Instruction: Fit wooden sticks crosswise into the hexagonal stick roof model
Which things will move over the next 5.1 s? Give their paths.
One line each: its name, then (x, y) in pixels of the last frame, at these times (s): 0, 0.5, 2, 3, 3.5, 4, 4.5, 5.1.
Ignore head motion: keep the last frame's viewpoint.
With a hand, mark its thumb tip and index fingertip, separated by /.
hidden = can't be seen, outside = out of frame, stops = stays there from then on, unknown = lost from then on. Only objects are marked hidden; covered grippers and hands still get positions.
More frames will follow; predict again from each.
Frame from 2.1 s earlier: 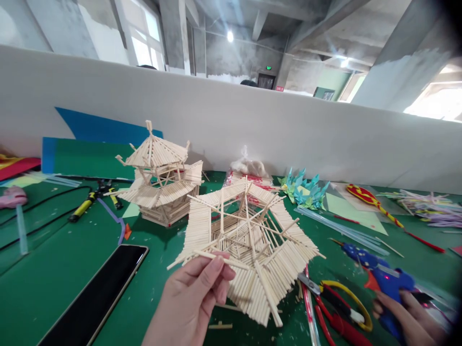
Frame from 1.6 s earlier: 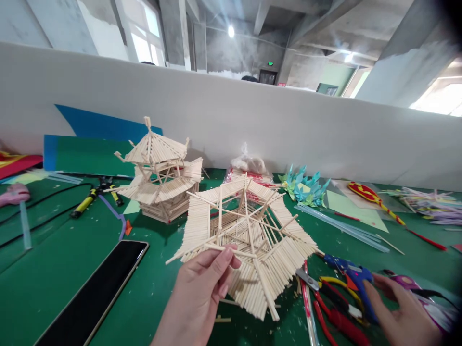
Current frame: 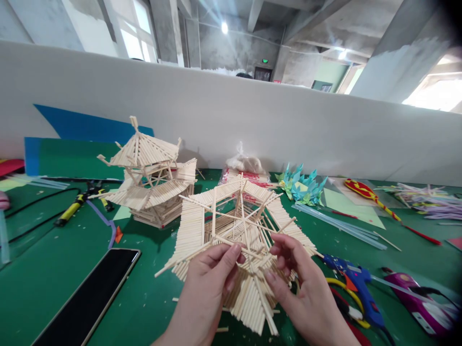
left hand: (245, 243)/(247, 260) (243, 245)/(247, 261) (245, 239)/(243, 254) (246, 238)/(245, 253) stops
right hand: (269, 269)/(272, 238) (268, 270)/(270, 240) (260, 254)/(255, 257) (261, 255)/(256, 260) (260, 256)/(255, 259) (260, 257)/(255, 261) (261, 256)/(255, 260) (261, 254)/(259, 263)

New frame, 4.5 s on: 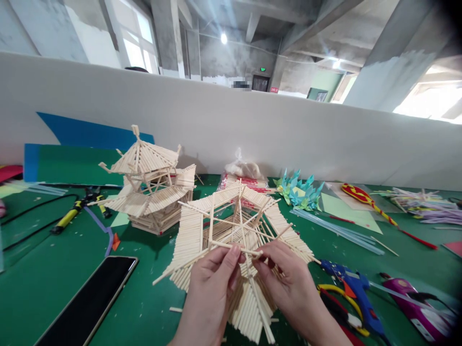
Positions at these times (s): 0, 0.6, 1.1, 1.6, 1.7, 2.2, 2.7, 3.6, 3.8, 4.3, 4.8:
left hand: (244, 246)/(245, 259) (246, 247)/(245, 257) (246, 246)/(245, 256) (248, 249)/(246, 255) (246, 251)/(245, 256) (237, 264)/(235, 261) (203, 256)/(206, 244) (205, 249)/(213, 238) (204, 247)/(213, 237) (205, 248)/(214, 237) (204, 251)/(213, 239)
right hand: (259, 263)/(253, 267) (259, 261)/(257, 270) (259, 260)/(255, 267) (260, 261)/(254, 257) (260, 261)/(254, 254) (264, 261)/(262, 244) (264, 261)/(260, 250) (224, 245)/(227, 253) stops

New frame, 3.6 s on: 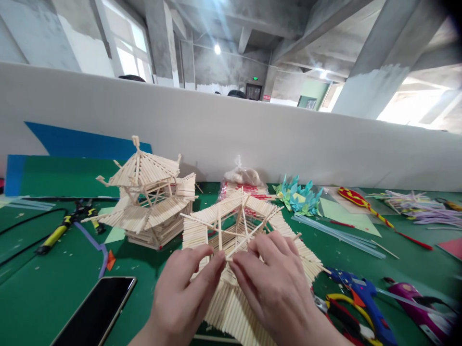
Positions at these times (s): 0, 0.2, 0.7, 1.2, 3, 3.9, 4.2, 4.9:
hexagonal stick roof model: (246, 254) (246, 254) (247, 253) (248, 256) (255, 270) (256, 262) (256, 265) (249, 265)
right hand: (237, 261)/(241, 270) (237, 260)/(237, 266) (239, 261)/(236, 267) (236, 263)/(237, 269) (314, 304)/(308, 289) (278, 272)/(272, 277) (279, 274)/(272, 273) (325, 277)/(329, 254)

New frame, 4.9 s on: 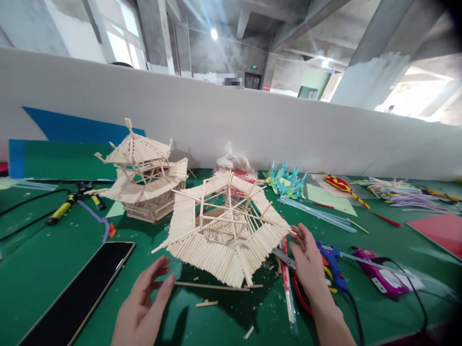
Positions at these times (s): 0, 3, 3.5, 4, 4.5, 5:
left hand: (173, 273)/(168, 261) (163, 217)/(163, 215) (171, 218)/(172, 214) (181, 224)/(184, 211) (201, 224)/(215, 217) (201, 222)/(216, 218)

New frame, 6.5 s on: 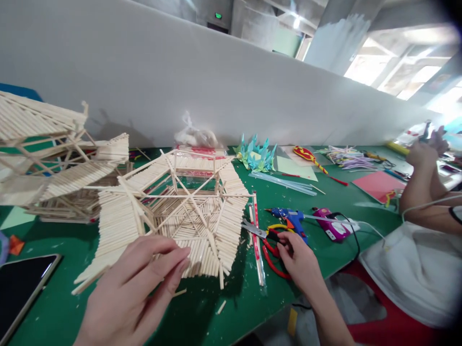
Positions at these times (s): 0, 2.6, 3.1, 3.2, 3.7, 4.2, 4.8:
long wooden stick: hidden hidden (127, 289) (94, 273) (92, 269) (91, 241) (112, 225)
right hand: (280, 244)/(278, 237) (272, 263)/(265, 253) (217, 272)/(205, 269) (216, 254)/(205, 252) (198, 255)/(181, 248) (224, 228)/(219, 215) (211, 225)/(201, 218)

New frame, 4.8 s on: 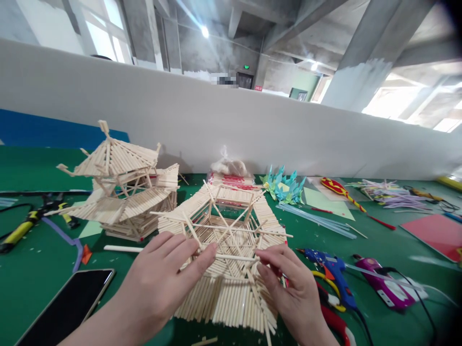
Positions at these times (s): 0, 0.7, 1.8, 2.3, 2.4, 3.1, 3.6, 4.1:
left hand: (193, 264)/(217, 249) (196, 260)/(218, 247) (201, 255)/(212, 239) (187, 257)/(197, 252) (187, 258)/(197, 254) (187, 259)/(202, 254) (188, 258)/(200, 259) (189, 256)/(202, 258)

